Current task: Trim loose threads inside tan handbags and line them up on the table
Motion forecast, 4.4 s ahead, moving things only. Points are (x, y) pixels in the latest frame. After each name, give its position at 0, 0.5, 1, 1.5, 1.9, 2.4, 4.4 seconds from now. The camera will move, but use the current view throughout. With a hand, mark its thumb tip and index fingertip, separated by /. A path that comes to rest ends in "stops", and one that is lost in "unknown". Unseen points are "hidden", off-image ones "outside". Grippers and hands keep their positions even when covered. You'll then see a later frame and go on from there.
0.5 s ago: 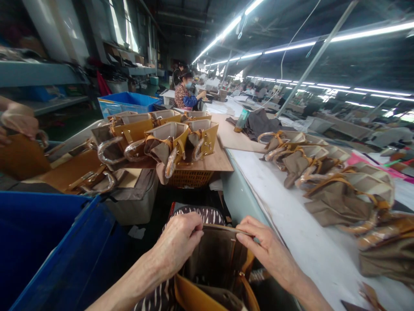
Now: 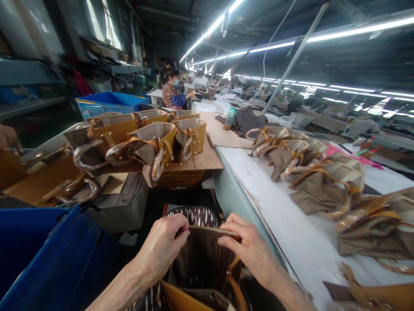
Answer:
tan handbag with brown lining: (202, 272) (203, 270) (199, 269) (199, 269) (201, 268) (203, 269) (196, 261)
left hand: (183, 232)/(183, 239) (183, 232)/(183, 238) (181, 232)/(181, 238) (181, 231)/(180, 238) (182, 230)/(180, 239) (182, 230)/(178, 239) (155, 230)/(177, 215)
right hand: (219, 239)/(220, 244) (219, 231)/(220, 243) (217, 230)/(220, 244) (209, 230)/(209, 237) (213, 229)/(213, 239) (227, 229)/(230, 246) (218, 212)/(219, 222)

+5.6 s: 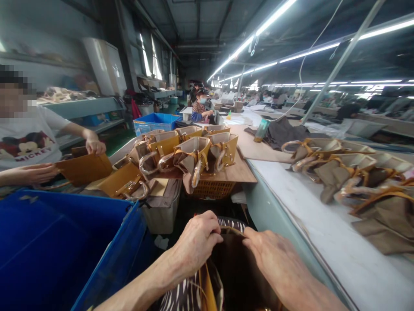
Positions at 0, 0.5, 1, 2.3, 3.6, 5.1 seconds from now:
tan handbag with brown lining: (232, 275) (237, 274) (243, 280) (251, 276) (223, 268) (223, 276)
left hand: (219, 238)/(219, 244) (220, 234)/(219, 239) (222, 232)/(220, 235) (233, 230)/(240, 237) (208, 230)/(221, 225) (227, 244)/(226, 238)
right hand: (250, 240)/(246, 242) (252, 238)/(245, 239) (252, 238)/(250, 246) (245, 232)/(243, 240) (245, 230)/(250, 240) (231, 233)/(242, 240)

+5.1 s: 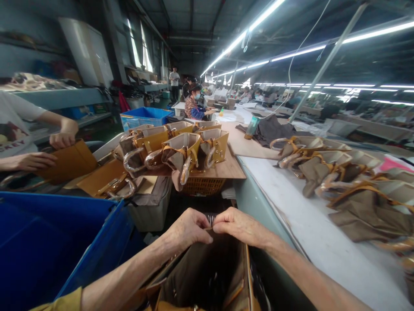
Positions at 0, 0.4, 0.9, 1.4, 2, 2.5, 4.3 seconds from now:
tan handbag with brown lining: (207, 275) (212, 280) (211, 280) (207, 282) (200, 256) (202, 263) (206, 272)
left hand: (213, 242)/(211, 236) (216, 254)/(215, 246) (213, 240)/(211, 245) (212, 239)/(212, 242) (174, 237)/(178, 230) (190, 226)/(193, 227) (206, 240)/(205, 241)
right hand: (216, 231)/(227, 237) (217, 233)/(230, 236) (215, 233)/(229, 233) (214, 240)/(213, 240) (210, 218)/(213, 222) (219, 236)/(224, 242) unknown

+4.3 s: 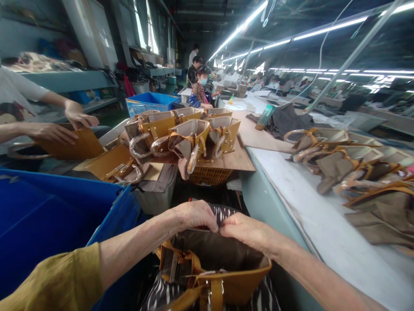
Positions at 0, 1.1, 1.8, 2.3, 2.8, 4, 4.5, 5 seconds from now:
tan handbag with brown lining: (215, 266) (208, 269) (209, 263) (209, 264) (209, 265) (201, 255) (194, 238) (179, 259)
left hand: (216, 233)/(214, 233) (214, 231)/(210, 234) (200, 227)/(203, 230) (200, 228)/(202, 232) (200, 228)/(202, 230) (189, 227)/(193, 233) (184, 226)/(187, 230) (179, 230)/(179, 234)

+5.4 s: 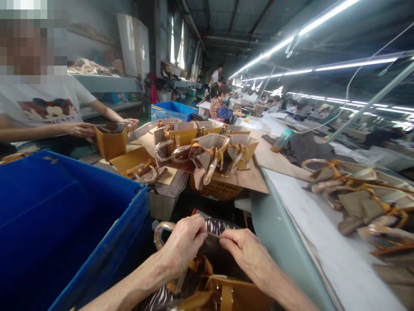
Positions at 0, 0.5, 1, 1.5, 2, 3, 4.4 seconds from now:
tan handbag with brown lining: (217, 278) (216, 280) (211, 283) (212, 283) (209, 290) (216, 293) (247, 303)
left hand: (200, 234)/(202, 239) (200, 240)/(205, 235) (201, 238)/(201, 243) (201, 241)/(202, 241) (197, 247)/(196, 255) (194, 247)/(193, 258) (239, 272)/(236, 284)
right hand: (223, 239)/(223, 254) (215, 238)/(210, 247) (215, 240)/(214, 255) (214, 241)/(216, 258) (207, 245)/(208, 259) (200, 244)/(203, 261) (279, 294)/(270, 295)

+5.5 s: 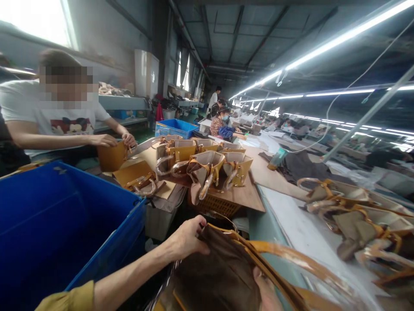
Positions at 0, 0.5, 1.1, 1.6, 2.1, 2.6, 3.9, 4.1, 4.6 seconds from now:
tan handbag with brown lining: (223, 275) (227, 260) (224, 293) (220, 297) (242, 299) (243, 279) (244, 289) (245, 286) (247, 285)
left hand: (212, 257)/(212, 233) (198, 267)/(206, 246) (185, 275)/(207, 270) unknown

